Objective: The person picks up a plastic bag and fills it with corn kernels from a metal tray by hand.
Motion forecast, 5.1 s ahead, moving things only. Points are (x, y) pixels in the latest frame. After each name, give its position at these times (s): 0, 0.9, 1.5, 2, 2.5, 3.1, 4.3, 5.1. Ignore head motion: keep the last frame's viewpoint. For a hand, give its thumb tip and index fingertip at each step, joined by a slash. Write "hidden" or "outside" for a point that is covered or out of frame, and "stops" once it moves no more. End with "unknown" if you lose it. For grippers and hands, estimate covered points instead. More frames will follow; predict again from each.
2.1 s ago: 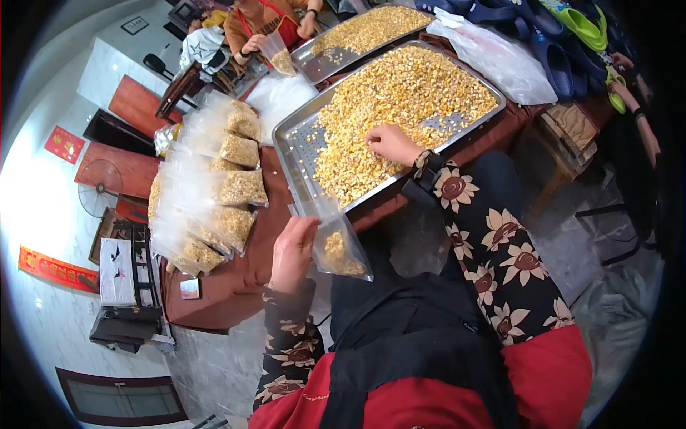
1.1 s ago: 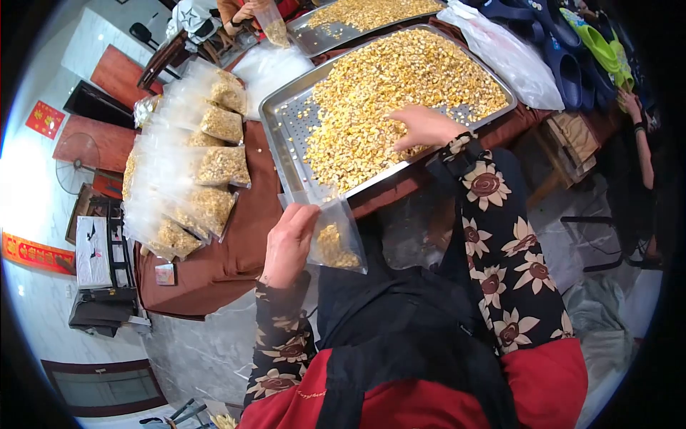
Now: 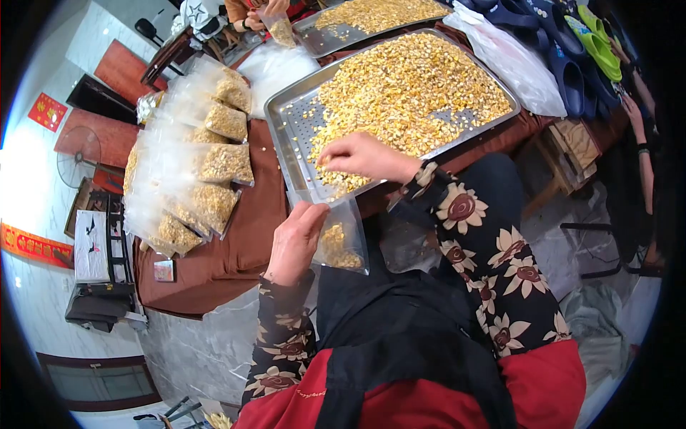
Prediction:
right hand: (330, 167)/(324, 160) (384, 140)/(380, 133) (331, 158)/(323, 155) (333, 155)/(322, 152) (372, 138)/(369, 131) (321, 175)/(314, 175) (381, 134)/(379, 137) (327, 179)/(319, 171)

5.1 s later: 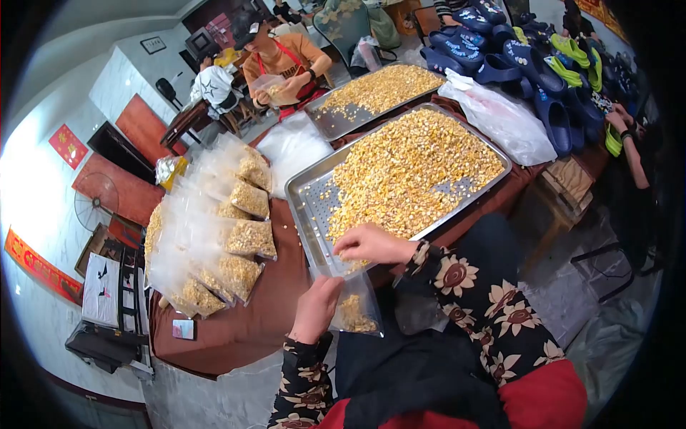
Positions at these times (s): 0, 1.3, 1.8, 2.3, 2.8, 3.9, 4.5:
clear plastic bag with corn kernels: (350, 304) (350, 302) (349, 304) (350, 302) (360, 304) (367, 300) (348, 310)
right hand: (344, 255)/(337, 249) (385, 204)/(379, 203) (363, 205)/(356, 205) (332, 266)/(326, 267) (384, 243)/(388, 223) (362, 196)/(362, 202) (339, 271)/(346, 272)

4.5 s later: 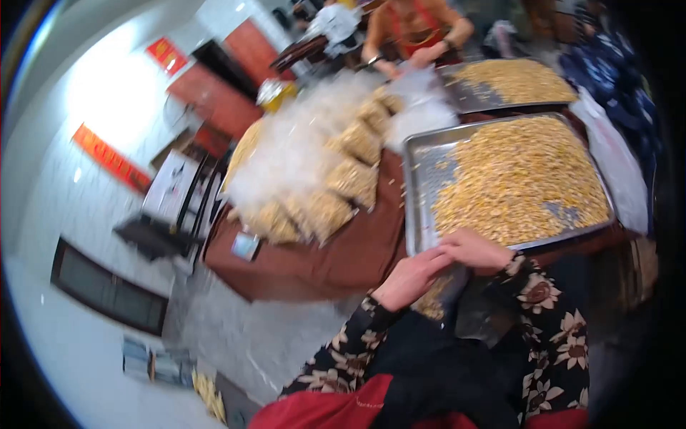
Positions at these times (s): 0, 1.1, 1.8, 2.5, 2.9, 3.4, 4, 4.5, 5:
clear plastic bag with corn kernels: (435, 294) (436, 293) (452, 291) (458, 296) (454, 303) (461, 300) (463, 299) (460, 299) (450, 291)
left hand: (442, 271)/(451, 258) (436, 271)/(438, 263) (436, 265)/(441, 260) (441, 270)/(447, 266) (444, 270)/(447, 264) (445, 268)/(450, 261) (447, 268)/(451, 259) (444, 269)/(447, 262) (441, 271)/(447, 263)
right hand: (441, 250)/(446, 253) (479, 196)/(476, 195) (458, 228)/(453, 221) (487, 206)/(487, 206) (469, 203)/(466, 201) (433, 246)/(430, 243) (436, 244)/(432, 239) (477, 228)/(485, 217) (485, 212)/(484, 213)

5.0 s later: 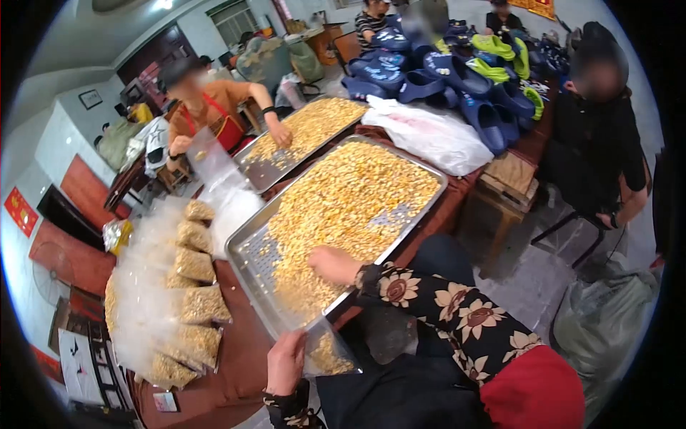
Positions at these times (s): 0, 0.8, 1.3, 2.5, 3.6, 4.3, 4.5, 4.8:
clear plastic bag with corn kernels: (324, 350) (337, 351) (344, 349) (339, 353) (332, 349) (318, 350) stops
right hand: (316, 269)/(316, 269) (296, 313)/(291, 315) (298, 321)/(296, 321) (295, 283)/(291, 283) (332, 295)/(329, 276) (297, 284)/(295, 280) (300, 315)/(294, 312) (303, 323)/(299, 320)

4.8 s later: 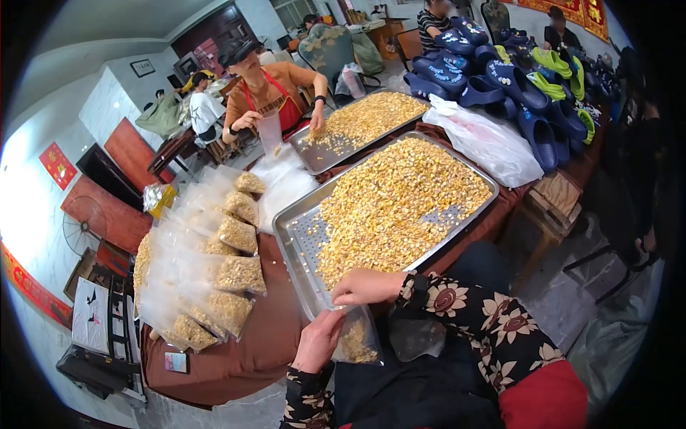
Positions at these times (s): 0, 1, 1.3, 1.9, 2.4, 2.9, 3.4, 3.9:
right hand: (342, 307)/(338, 304) (361, 266)/(362, 263) (357, 261)/(355, 258) (348, 307)/(342, 306) (380, 272)/(385, 254) (368, 260)/(368, 259) (341, 292)/(340, 287) (341, 285)/(336, 276)

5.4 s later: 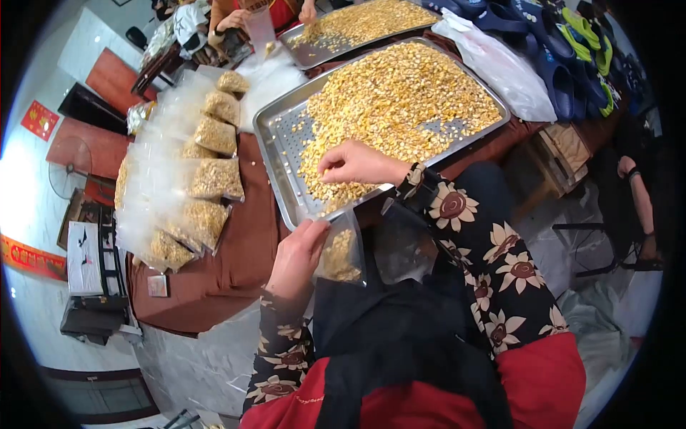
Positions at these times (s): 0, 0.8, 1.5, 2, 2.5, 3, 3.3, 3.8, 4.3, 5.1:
left hand: (326, 234)/(325, 228) (305, 247)/(307, 241) (311, 239)/(312, 230) (319, 236)/(320, 228) stops
right hand: (327, 179)/(323, 175) (367, 179)/(363, 154) (359, 152)/(360, 151) (316, 209)/(313, 205) (340, 163)/(339, 128) (353, 144)/(346, 141) (328, 193)/(318, 194) (352, 167)/(346, 134) (363, 142)/(356, 140) (327, 203)/(314, 195)

